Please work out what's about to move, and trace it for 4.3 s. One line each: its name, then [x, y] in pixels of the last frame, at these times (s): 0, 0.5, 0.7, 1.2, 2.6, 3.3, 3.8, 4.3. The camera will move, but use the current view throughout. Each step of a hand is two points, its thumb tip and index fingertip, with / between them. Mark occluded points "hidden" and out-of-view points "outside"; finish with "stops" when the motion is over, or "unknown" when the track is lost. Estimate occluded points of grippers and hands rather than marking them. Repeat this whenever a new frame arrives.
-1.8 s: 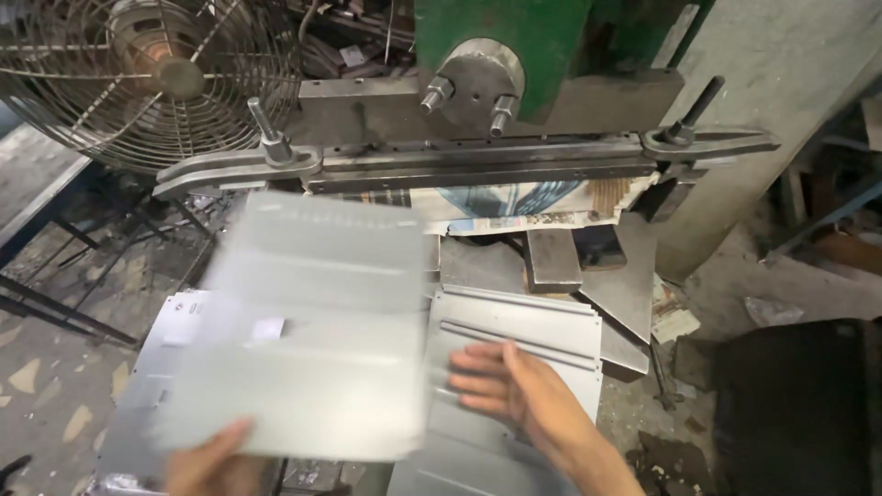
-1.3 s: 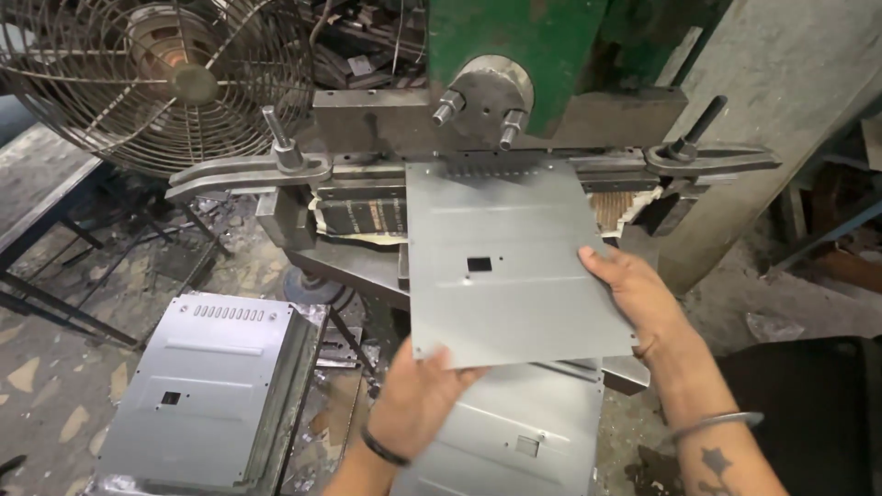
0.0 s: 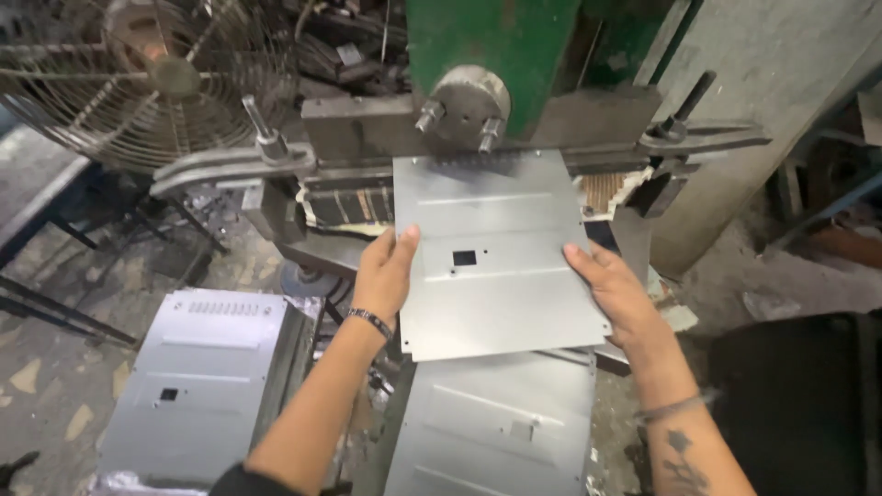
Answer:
grey vented metal panel: [493, 254] [457, 291] [400, 369] [481, 275] [498, 243] [476, 420] stops
left hand: [413, 230]/[423, 237] [405, 202]/[389, 235] [482, 327]/[441, 296] [430, 247]/[353, 199] [427, 232]/[429, 232] [203, 264]/[201, 268] unknown
right hand: [569, 249]/[550, 244] [664, 280]/[616, 280] [593, 283]/[557, 278] [544, 277]/[531, 273] [563, 238]/[551, 237] [693, 360]/[675, 357] [653, 373]/[632, 370] [535, 336]/[496, 343]

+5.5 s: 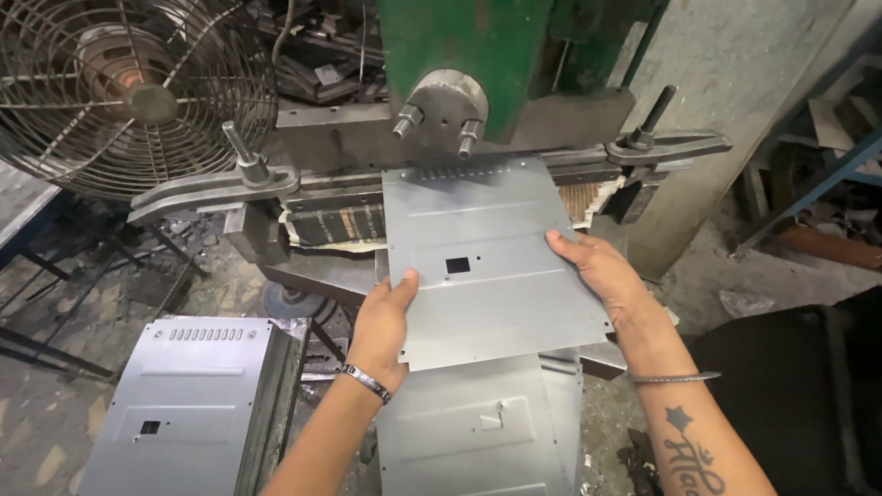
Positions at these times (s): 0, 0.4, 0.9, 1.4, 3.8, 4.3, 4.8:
grey vented metal panel: [488, 259] [486, 259] [457, 425] [475, 259] [492, 446] stops
grey vented metal panel: [183, 416] [183, 416] [183, 416] [183, 416] hidden [407, 306] [476, 269]
left hand: [411, 274]/[427, 271] [412, 288]/[427, 283] [433, 361]/[427, 342] [401, 259]/[409, 263] unknown
right hand: [551, 234]/[541, 249] [550, 244]/[558, 237] [495, 387]/[491, 354] [545, 238]/[527, 251] [621, 387]/[602, 389] [528, 294]/[491, 310] [549, 241]/[537, 251]

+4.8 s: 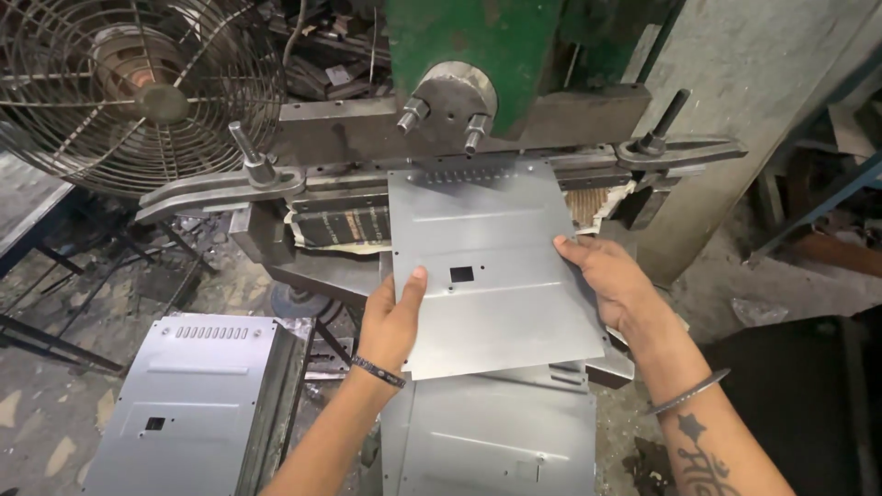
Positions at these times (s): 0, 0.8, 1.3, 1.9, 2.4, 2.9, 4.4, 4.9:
grey vented metal panel: [489, 266] [493, 269] [463, 433] [483, 264] [485, 263] [485, 264] [489, 449] [489, 449]
left hand: [420, 271]/[434, 270] [422, 273]/[432, 271] [439, 390]/[419, 362] [414, 251]/[415, 259] [412, 251]/[415, 267] [415, 255]/[415, 262] [139, 442]/[87, 467] unknown
right hand: [559, 239]/[547, 250] [563, 239]/[559, 241] [474, 389]/[488, 348] [547, 230]/[546, 243] [545, 230]/[545, 243] [551, 237]/[548, 246] [637, 370]/[616, 378] [624, 376]/[605, 383]

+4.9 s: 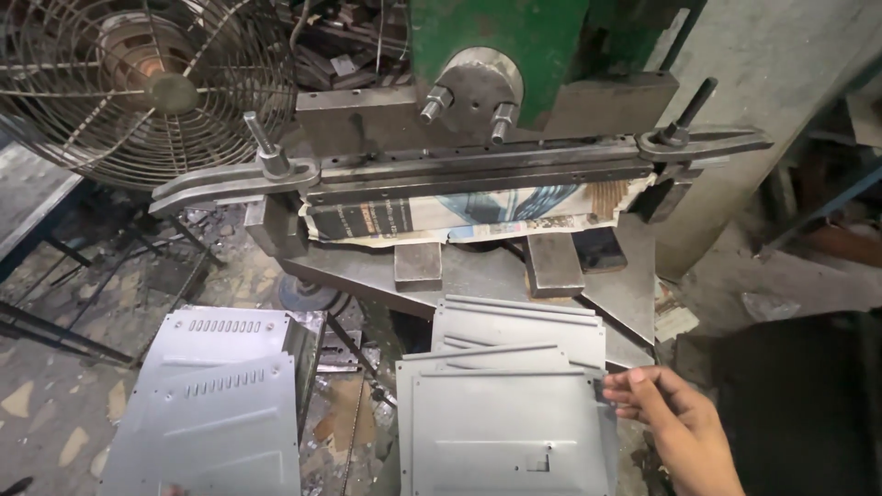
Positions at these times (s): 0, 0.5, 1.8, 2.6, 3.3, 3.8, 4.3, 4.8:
grey vented metal panel: [212, 410] [228, 405] [505, 264] [512, 343] [513, 257] [512, 255] [514, 253] [525, 286]
right hand: [639, 374]/[619, 380] [592, 361]/[568, 369] [564, 229]/[560, 234] [534, 296]/[531, 298] [562, 235]/[555, 246] [562, 231]/[560, 242] [565, 231]/[558, 240] [586, 285]/[571, 279]

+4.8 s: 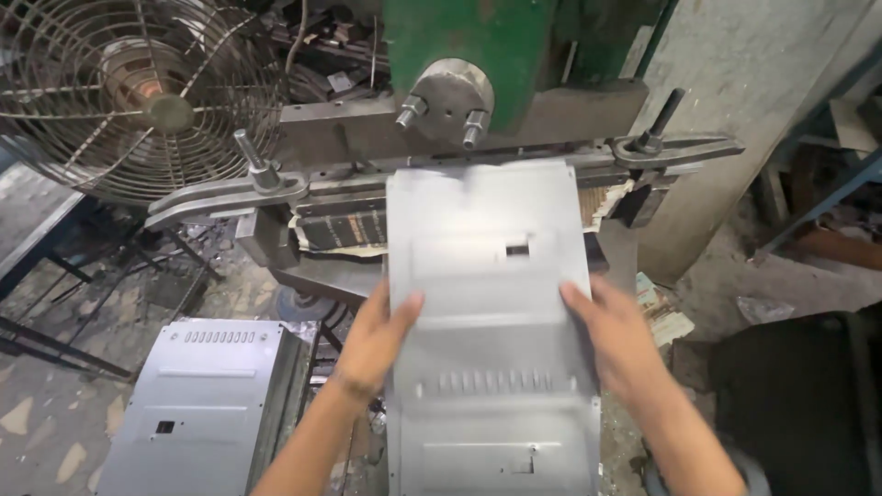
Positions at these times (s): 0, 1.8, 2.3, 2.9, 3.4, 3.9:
stack of grey metal panels: [493, 444] hidden hidden [564, 394] [521, 425] [515, 408]

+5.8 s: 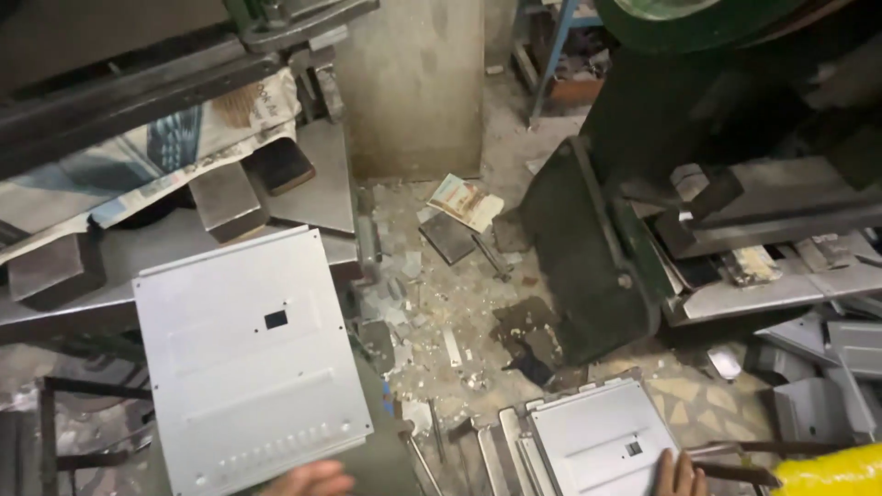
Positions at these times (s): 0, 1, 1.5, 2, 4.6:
stack of grey metal panels: [606, 444] [610, 446] [616, 449] [613, 472] outside
grey vented metal panel: [251, 361] [251, 361] [268, 352] [262, 356] [244, 381]
left hand: [297, 465]/[317, 456] [129, 466]/[162, 462] [195, 335]/[211, 340] [196, 344]/[212, 348] [162, 375]/[175, 394]
right hand: [658, 467]/[670, 451] [624, 448]/[675, 441] [528, 454]/[543, 403] [623, 432]/[677, 426] outside

